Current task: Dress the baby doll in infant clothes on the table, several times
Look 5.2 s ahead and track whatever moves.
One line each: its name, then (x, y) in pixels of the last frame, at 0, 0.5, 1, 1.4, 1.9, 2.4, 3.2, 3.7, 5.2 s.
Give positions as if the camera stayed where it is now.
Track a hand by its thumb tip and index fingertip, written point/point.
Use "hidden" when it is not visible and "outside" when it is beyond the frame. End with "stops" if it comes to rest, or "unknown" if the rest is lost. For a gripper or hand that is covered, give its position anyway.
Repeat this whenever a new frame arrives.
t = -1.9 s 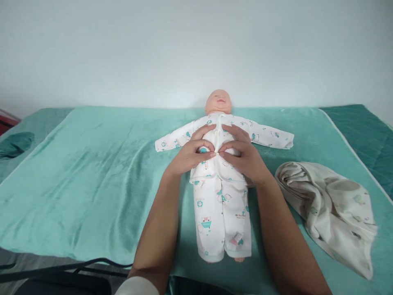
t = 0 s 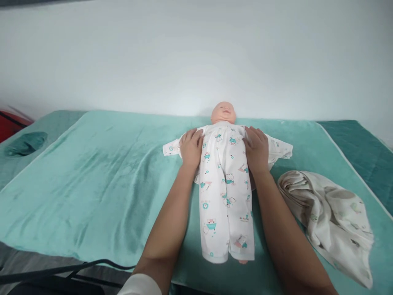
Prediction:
baby doll: (225, 160) (225, 160) (223, 160) (223, 161) (232, 162) (240, 159) (229, 164) stops
white baby shirt with teal print: (272, 150) (252, 151) (198, 162) (197, 162) (201, 161) (204, 161) (201, 167) (202, 167) (256, 159)
left hand: (202, 137)/(204, 131) (189, 133)/(191, 135) (187, 134)/(190, 136) (188, 135)/(190, 137) (182, 136)/(184, 138) (179, 140)/(181, 142) (197, 139)/(193, 131) (197, 145)/(195, 132) (243, 143)/(245, 142)
right hand: (245, 140)/(243, 129) (255, 131)/(249, 128) (201, 137)/(199, 137) (202, 141)/(200, 138) (208, 137)/(207, 133) (217, 130)/(214, 124) (201, 140)/(202, 136) (249, 133)/(243, 129) (261, 137)/(259, 136)

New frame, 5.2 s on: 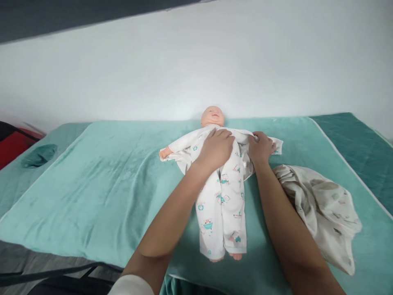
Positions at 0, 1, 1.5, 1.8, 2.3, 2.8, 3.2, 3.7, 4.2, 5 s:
baby doll: (217, 162) (216, 163) (207, 163) (209, 164) (210, 167) (205, 163) stops
white baby pants with teal print: (221, 201) (221, 201) (221, 201) (221, 201) (221, 201) (209, 200) (210, 202) (208, 199) (209, 200) (212, 214)
left hand: (231, 144)/(235, 143) (236, 138)/(239, 135) (223, 130)/(229, 127) (235, 138)/(238, 131) (221, 138)/(223, 134) (203, 143)/(199, 138) (209, 144)/(202, 149) (208, 146)/(198, 150) (202, 145)/(196, 152) (194, 179)/(190, 190)
right hand: (251, 137)/(250, 136) (258, 135)/(256, 136) (261, 135)/(261, 133) (271, 136)/(272, 131) (240, 135)/(238, 131) (215, 145)/(215, 138) (209, 152)/(212, 143) (218, 146)/(231, 157) (215, 176)/(222, 164) (226, 180)/(225, 178)

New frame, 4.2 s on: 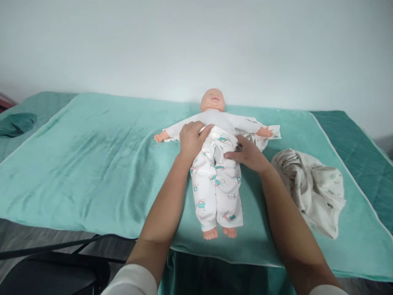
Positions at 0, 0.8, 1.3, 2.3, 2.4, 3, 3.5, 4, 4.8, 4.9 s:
white baby pants with teal print: (217, 179) (218, 189) (218, 192) (217, 173) (217, 176) (219, 184) (219, 188) (217, 191) (217, 250) (215, 270)
left hand: (212, 125)/(204, 133) (203, 158)/(197, 169) (200, 156)/(196, 164) (206, 150)/(200, 149) (207, 154)/(200, 156) (207, 172)/(202, 177) (208, 183)/(203, 186) (203, 183)/(201, 187) (203, 234)/(202, 218) (195, 239)/(201, 218)
right hand: (224, 156)/(229, 147) (233, 162)/(232, 160) (225, 186)/(227, 171) (228, 155)/(231, 153) (229, 155)/(232, 154) (232, 181)/(231, 177) (234, 182)/(234, 174) (229, 199)/(231, 192) (247, 278)/(232, 242) outside/(239, 263)

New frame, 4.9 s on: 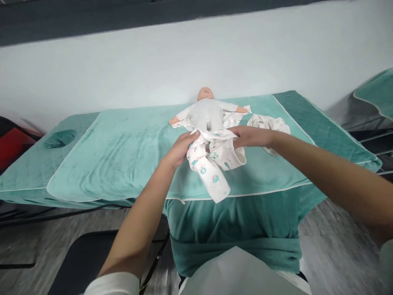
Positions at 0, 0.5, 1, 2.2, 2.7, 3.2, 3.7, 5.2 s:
baby doll: (207, 115) (207, 115) (207, 115) (207, 115) (208, 118) (177, 117) (145, 122) (145, 122)
white baby shirt with teal print: (232, 118) (232, 118) (232, 118) (232, 118) (232, 118) (232, 118) (232, 118) (184, 150)
white baby pants with teal print: (214, 160) (223, 145) (204, 133) (187, 154) (188, 158) (188, 158) (188, 158) (185, 153)
left hand: (200, 131)/(203, 138) (209, 133)/(209, 124) (178, 113)/(172, 106) (168, 127)/(165, 122) (200, 116)/(203, 120) (162, 110)/(172, 118) (127, 127)/(131, 131) (190, 161)/(172, 144)
right hand: (228, 148)/(221, 146) (214, 116)/(220, 106) (193, 96)/(200, 90) (187, 124)/(187, 118) (207, 98)/(217, 93) (169, 97)/(173, 96) (157, 105)/(163, 104) (180, 160)/(171, 156)

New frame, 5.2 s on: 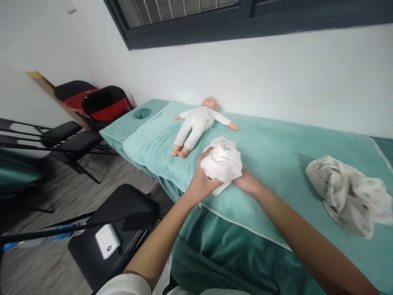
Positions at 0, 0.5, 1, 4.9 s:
white baby shirt with teal print: (222, 161) (129, 198) (137, 211) hidden
white baby pants with teal print: (221, 164) (127, 199) (134, 213) (192, 185)
left hand: (224, 176)/(215, 153) (130, 203)/(121, 205) (139, 218)/(132, 219) unknown
right hand: (216, 171)/(209, 162) (242, 179)/(235, 176) (244, 183)/(240, 186) unknown

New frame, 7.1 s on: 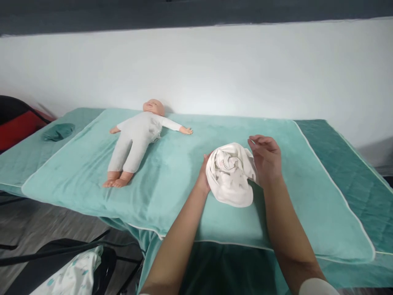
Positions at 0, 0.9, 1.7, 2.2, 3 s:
cream baby pants: hidden (247, 155) (239, 159) (322, 179) (330, 185)
left hand: (205, 152)/(219, 150) (217, 158)/(221, 156) (222, 161)/(225, 159) (212, 153)/(218, 150) (222, 164)/(218, 155)
right hand: (255, 147)/(261, 144) (246, 152)/(236, 145) (235, 164)/(243, 151) (316, 174)/(323, 164) (274, 166)/(277, 152)

